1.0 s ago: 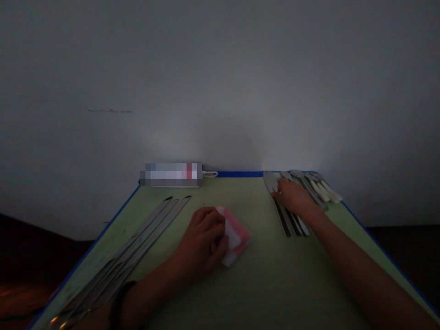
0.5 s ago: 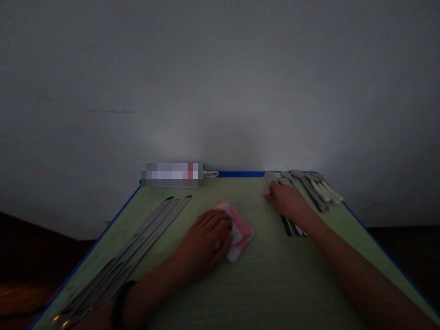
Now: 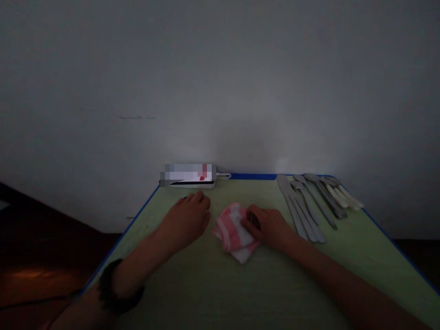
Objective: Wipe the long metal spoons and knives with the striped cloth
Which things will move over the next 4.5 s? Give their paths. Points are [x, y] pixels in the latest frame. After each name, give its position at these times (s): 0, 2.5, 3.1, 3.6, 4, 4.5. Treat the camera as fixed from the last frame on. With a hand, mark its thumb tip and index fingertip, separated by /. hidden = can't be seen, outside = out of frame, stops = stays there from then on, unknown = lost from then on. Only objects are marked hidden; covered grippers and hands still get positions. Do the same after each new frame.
long metal table knife: hidden hidden [183, 270] [188, 250] [191, 254] [189, 260]

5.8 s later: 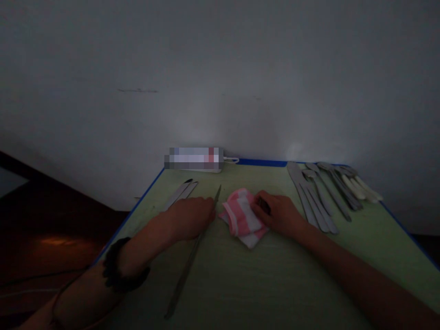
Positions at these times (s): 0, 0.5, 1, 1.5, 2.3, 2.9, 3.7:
pink and white striped cloth: [245, 217] [246, 217] [245, 218] [246, 218] [245, 218] [245, 218] [248, 192]
long metal table knife: [196, 247] [172, 236] [177, 252] [180, 246] [176, 251] [193, 243] [214, 233]
left hand: [210, 215]/[206, 217] [200, 211]/[204, 208] [198, 228]/[203, 224] [204, 223]/[207, 222] [201, 227]/[204, 225] unknown
right hand: [255, 208]/[258, 208] [256, 207]/[258, 208] [255, 208]/[259, 208] [256, 209]/[259, 209] [255, 208]/[258, 208] [255, 209]/[259, 209] [251, 209]/[251, 196]

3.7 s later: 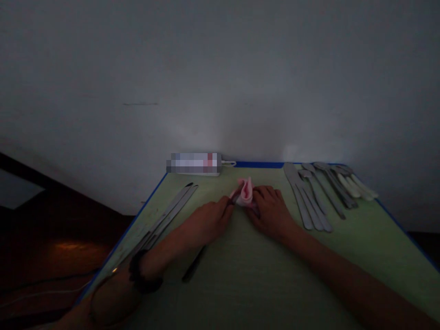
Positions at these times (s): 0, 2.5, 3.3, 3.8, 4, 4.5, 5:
pink and white striped cloth: [245, 193] [267, 181] [255, 179] [269, 178] [273, 175] [257, 183] [273, 163]
long metal table knife: [213, 233] [247, 215] [255, 208] [265, 203] [265, 203] [259, 203] [264, 191]
left hand: [233, 210]/[231, 212] [257, 204]/[255, 214] [259, 210]/[265, 212] [264, 223]/[268, 232] [261, 215]/[265, 226] [259, 212]/[261, 221] [258, 207]/[263, 211]
right hand: [248, 210]/[249, 197] [260, 198]/[263, 185] [260, 177]/[258, 175] [281, 169]/[266, 170] [284, 167]/[273, 171] [271, 174]/[263, 187] [290, 159]/[276, 161]

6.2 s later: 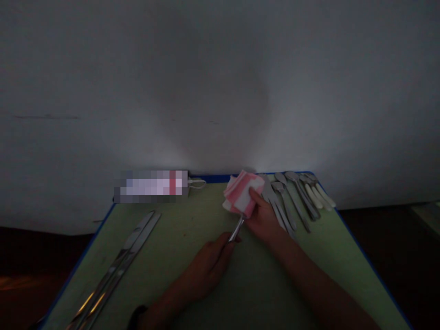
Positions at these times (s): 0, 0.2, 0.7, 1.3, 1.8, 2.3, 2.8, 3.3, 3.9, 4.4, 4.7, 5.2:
pink and white striped cloth: [243, 192] [240, 197] [238, 195] [241, 197] [234, 200] [236, 200] [234, 202] [236, 203] [234, 203] stops
long metal table knife: [239, 225] [237, 229] [236, 226] [234, 227] [233, 229] [233, 230] [231, 230] [233, 232] [230, 231] stops
left hand: [233, 246]/[240, 241] [233, 246]/[241, 240] [231, 245]/[238, 235] [229, 241]/[235, 234] [228, 244]/[235, 235] [228, 241]/[235, 234] stops
right hand: [249, 189]/[243, 185] [247, 191]/[241, 190] [244, 195]/[240, 193] [253, 192]/[246, 192] [245, 195]/[239, 196] [243, 198]/[239, 194] [239, 201]/[236, 197] [240, 202]/[238, 195] [240, 200]/[237, 195] [238, 201]/[234, 197] [238, 201]/[234, 200] [239, 197]/[234, 198]

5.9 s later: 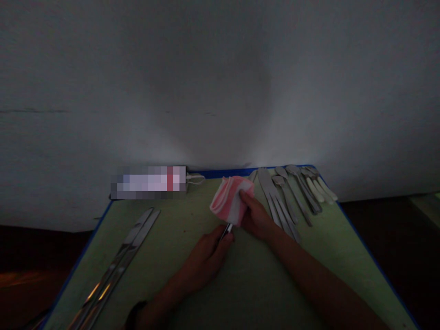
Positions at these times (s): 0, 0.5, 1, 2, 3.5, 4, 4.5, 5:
pink and white striped cloth: [231, 199] [233, 197] [262, 180] [260, 156] [289, 144] [222, 168] [267, 153] [242, 161]
long metal table knife: [230, 225] [231, 225] [248, 215] [239, 178] [245, 186] [222, 180] [244, 186] [230, 189]
left hand: [233, 234]/[233, 245] [231, 234]/[235, 240] [231, 236]/[229, 252] [210, 208]/[219, 195] [198, 219]/[187, 247] [223, 201]/[224, 216] [230, 207]/[228, 223] [224, 200]/[226, 216]
right hand: [241, 191]/[233, 191] [241, 193]/[235, 190] [277, 175]/[263, 180] [274, 146]/[258, 153] [310, 139]/[291, 138] [233, 169]/[225, 189] [276, 153]/[260, 181] [253, 161]/[242, 183]

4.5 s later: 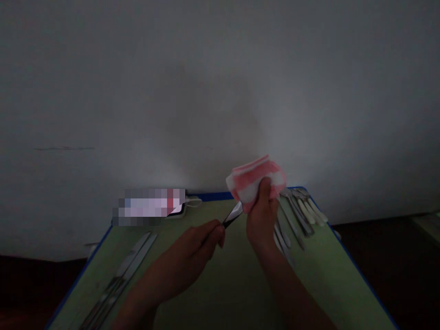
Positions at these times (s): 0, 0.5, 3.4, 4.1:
pink and white striped cloth: [255, 182] [235, 188] [237, 191] [219, 202]
long metal table knife: [236, 211] [224, 214] [226, 216] [229, 199]
left hand: [223, 230]/[222, 247] [218, 224]/[220, 240] [219, 232]/[220, 245] [214, 234]/[207, 256]
right hand: [263, 181]/[251, 206] [244, 188]/[235, 208] [252, 188]/[235, 189] [229, 201]/[215, 216]

